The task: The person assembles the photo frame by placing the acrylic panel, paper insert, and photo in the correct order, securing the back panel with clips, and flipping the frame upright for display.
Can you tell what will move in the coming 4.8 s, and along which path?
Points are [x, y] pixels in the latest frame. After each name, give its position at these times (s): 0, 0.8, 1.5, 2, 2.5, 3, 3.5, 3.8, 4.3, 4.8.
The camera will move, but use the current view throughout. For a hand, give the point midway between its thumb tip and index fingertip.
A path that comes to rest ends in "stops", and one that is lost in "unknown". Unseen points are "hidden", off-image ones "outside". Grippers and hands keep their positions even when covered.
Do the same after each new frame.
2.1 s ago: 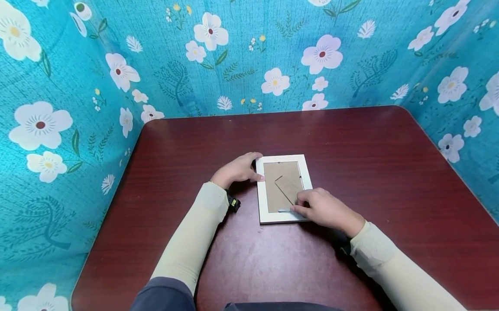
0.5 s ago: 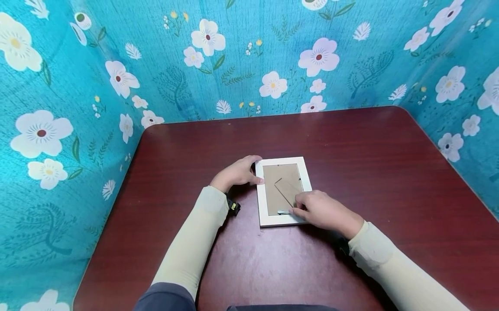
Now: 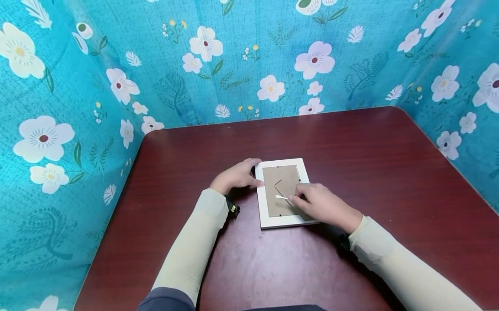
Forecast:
yellow-handled screwdriver: [291, 200] [284, 182] [278, 183] stops
right hand: [299, 201] [289, 184] [283, 181] stops

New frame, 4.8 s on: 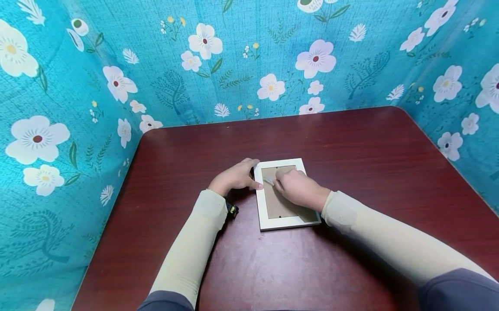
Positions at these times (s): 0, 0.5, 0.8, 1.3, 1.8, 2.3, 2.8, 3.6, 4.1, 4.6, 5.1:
yellow-handled screwdriver: [275, 185] [274, 185] [273, 185] [273, 186] [273, 185] [273, 184] [274, 185] [287, 181] [299, 177] [311, 176] [322, 166]
right hand: [283, 183] [281, 184] [280, 184] [279, 183] [279, 183] [279, 184] [281, 184] [289, 185] [301, 178] [312, 177] [325, 169]

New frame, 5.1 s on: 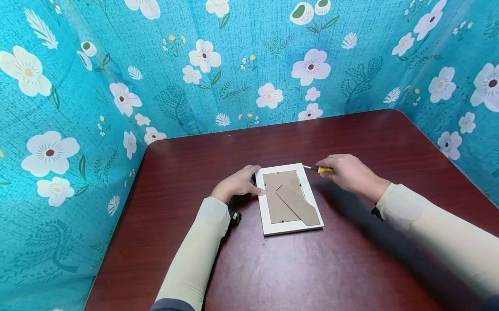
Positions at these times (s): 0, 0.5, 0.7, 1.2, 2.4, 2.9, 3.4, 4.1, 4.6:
yellow-handled screwdriver: [320, 169] [325, 158] [327, 155] [328, 151] [327, 147] [327, 148] [327, 148] [331, 152] [331, 152]
left hand: [267, 179] [267, 179] [267, 179] [267, 179] [267, 180] [267, 180] [267, 180] [266, 179] [255, 177]
right hand: [323, 171] [331, 161] [332, 158] [333, 153] [332, 148] [333, 148] [333, 149] [336, 150] [334, 157]

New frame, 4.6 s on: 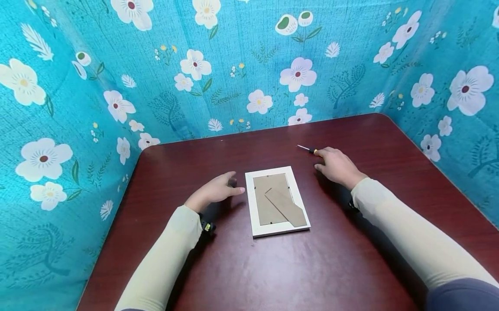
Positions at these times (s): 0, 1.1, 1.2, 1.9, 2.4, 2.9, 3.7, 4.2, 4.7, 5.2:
white wooden photo frame: [276, 200] [276, 200] [276, 200] [276, 203] [276, 204] [274, 199] [269, 191] [263, 184] [257, 180] [251, 176]
left hand: [244, 180] [240, 187] [243, 189] [253, 200] [258, 205] [259, 198] [252, 183] [245, 174] [238, 170] [232, 167]
right hand: [321, 159] [310, 182] [309, 188] [301, 196] [299, 198] [294, 199] [289, 185] [285, 177] [281, 178] [277, 180]

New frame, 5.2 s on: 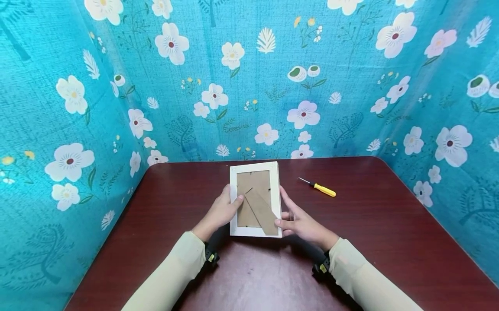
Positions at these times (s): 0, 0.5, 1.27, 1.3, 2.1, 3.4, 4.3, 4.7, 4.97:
white wooden photo frame: [256, 199] [250, 196] [252, 192] [252, 192] [252, 186] [249, 173] stops
left hand: [239, 188] [236, 181] [236, 178] [236, 178] [239, 178] [259, 176] [263, 177] stops
right hand: [282, 204] [273, 205] [269, 209] [269, 209] [268, 207] [261, 207] [259, 209] [258, 210] [255, 212]

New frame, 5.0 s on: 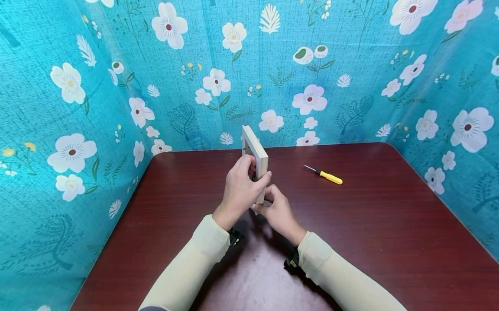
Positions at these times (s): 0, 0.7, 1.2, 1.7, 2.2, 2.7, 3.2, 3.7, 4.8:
white wooden photo frame: [255, 164] [253, 170] [252, 174] [253, 177] [257, 179] [257, 175] [258, 177] [260, 178] [261, 181]
left hand: [267, 170] [262, 165] [259, 164] [256, 162] [250, 161] [244, 157] stops
right hand: [259, 202] [257, 202] [265, 198] [274, 196] [281, 191] [289, 184] [290, 179] [288, 180] [286, 184]

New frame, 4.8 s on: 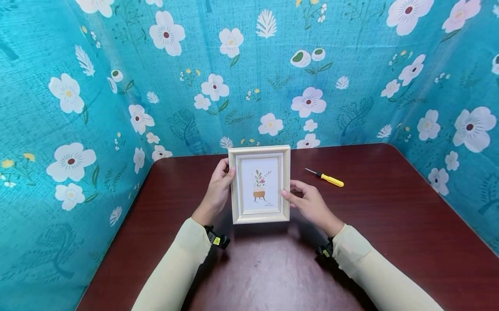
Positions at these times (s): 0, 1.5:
left hand: [240, 163] [240, 184]

